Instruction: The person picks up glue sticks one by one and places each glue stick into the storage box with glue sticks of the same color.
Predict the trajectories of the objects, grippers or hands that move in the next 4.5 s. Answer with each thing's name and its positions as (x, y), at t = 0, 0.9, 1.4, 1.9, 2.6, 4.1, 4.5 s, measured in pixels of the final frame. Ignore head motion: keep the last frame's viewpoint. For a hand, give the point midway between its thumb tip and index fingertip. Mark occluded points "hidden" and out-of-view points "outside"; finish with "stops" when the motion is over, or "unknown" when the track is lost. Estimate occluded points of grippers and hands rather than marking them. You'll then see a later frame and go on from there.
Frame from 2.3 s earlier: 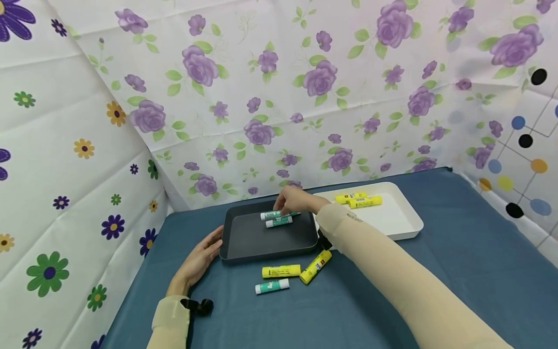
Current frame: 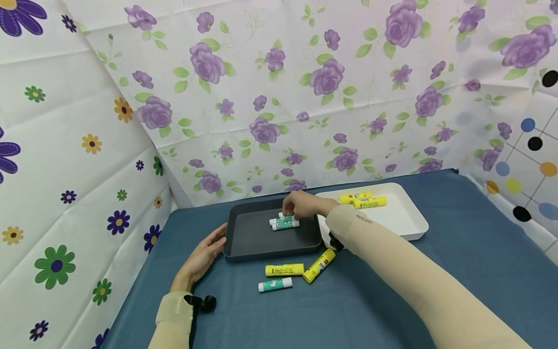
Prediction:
right hand: (287, 215) (301, 216) (309, 230) (316, 243) (317, 259) (317, 267) (321, 261)

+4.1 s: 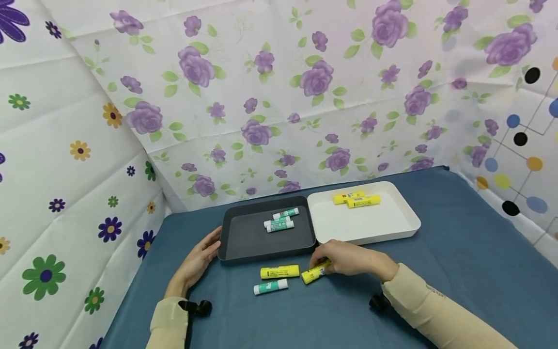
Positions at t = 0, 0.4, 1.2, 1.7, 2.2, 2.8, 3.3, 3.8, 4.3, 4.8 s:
yellow glue stick: (318, 271) (323, 263) (339, 239) (344, 232) (346, 225) (346, 203) (342, 195) (339, 200) (333, 202) (332, 205)
right hand: (312, 268) (315, 261) (332, 237) (338, 229) (340, 222) (340, 201) (335, 193) (331, 197) (326, 200) (324, 204)

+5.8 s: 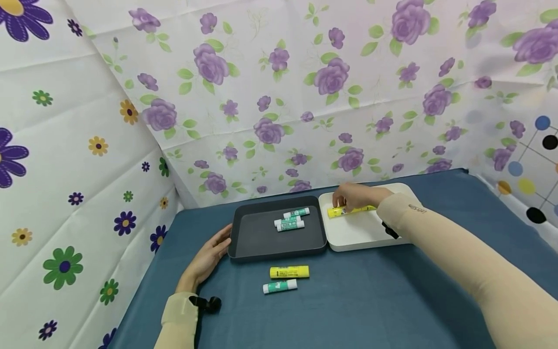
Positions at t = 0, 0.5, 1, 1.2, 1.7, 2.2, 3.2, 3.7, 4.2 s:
right hand: (336, 209) (337, 209) (340, 199) (338, 198) (336, 198) (335, 208) (313, 247) (298, 264) (287, 272)

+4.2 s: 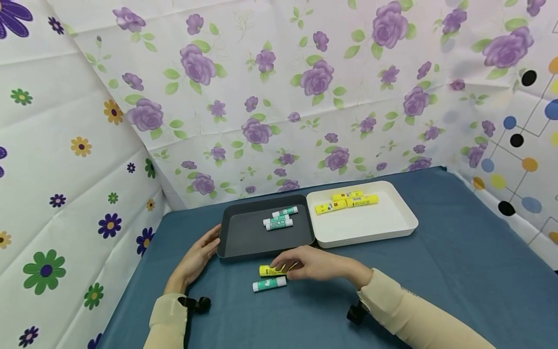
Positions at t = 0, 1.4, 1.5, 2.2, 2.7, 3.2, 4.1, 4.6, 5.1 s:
green and white glue stick: (269, 284) (269, 290) (270, 291) (273, 306) (274, 308) (274, 296) (283, 267) (288, 255) (288, 249)
right hand: (276, 269) (269, 285) (269, 286) (271, 294) (271, 301) (272, 289) (282, 263) (286, 251) (286, 245)

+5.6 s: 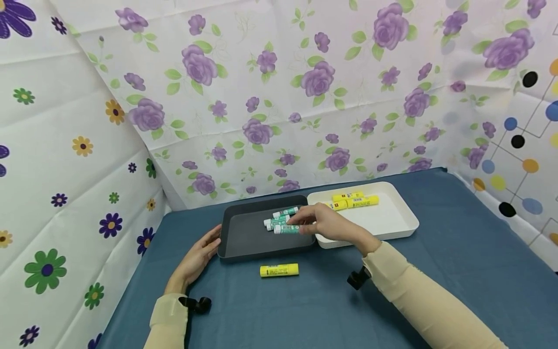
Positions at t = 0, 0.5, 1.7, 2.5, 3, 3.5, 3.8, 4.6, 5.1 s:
green and white glue stick: (289, 229) (286, 208) (279, 193) (276, 198) (275, 203) (271, 205) stops
right hand: (288, 226) (286, 204) (280, 189) (276, 195) (274, 197) (271, 198) stops

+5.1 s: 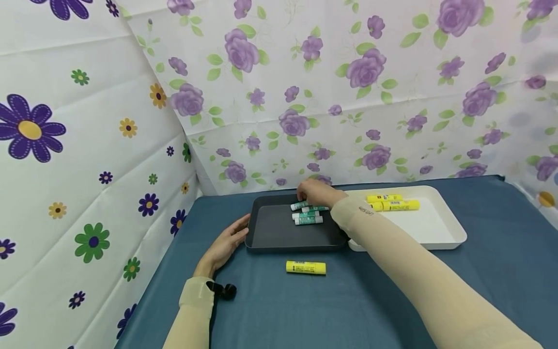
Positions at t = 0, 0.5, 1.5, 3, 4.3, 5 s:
yellow glue stick: (306, 268) (306, 268) (306, 268) (306, 268) (308, 269) (325, 238)
right hand: (301, 197) (302, 194) (310, 205) (314, 264) (312, 266) (330, 236)

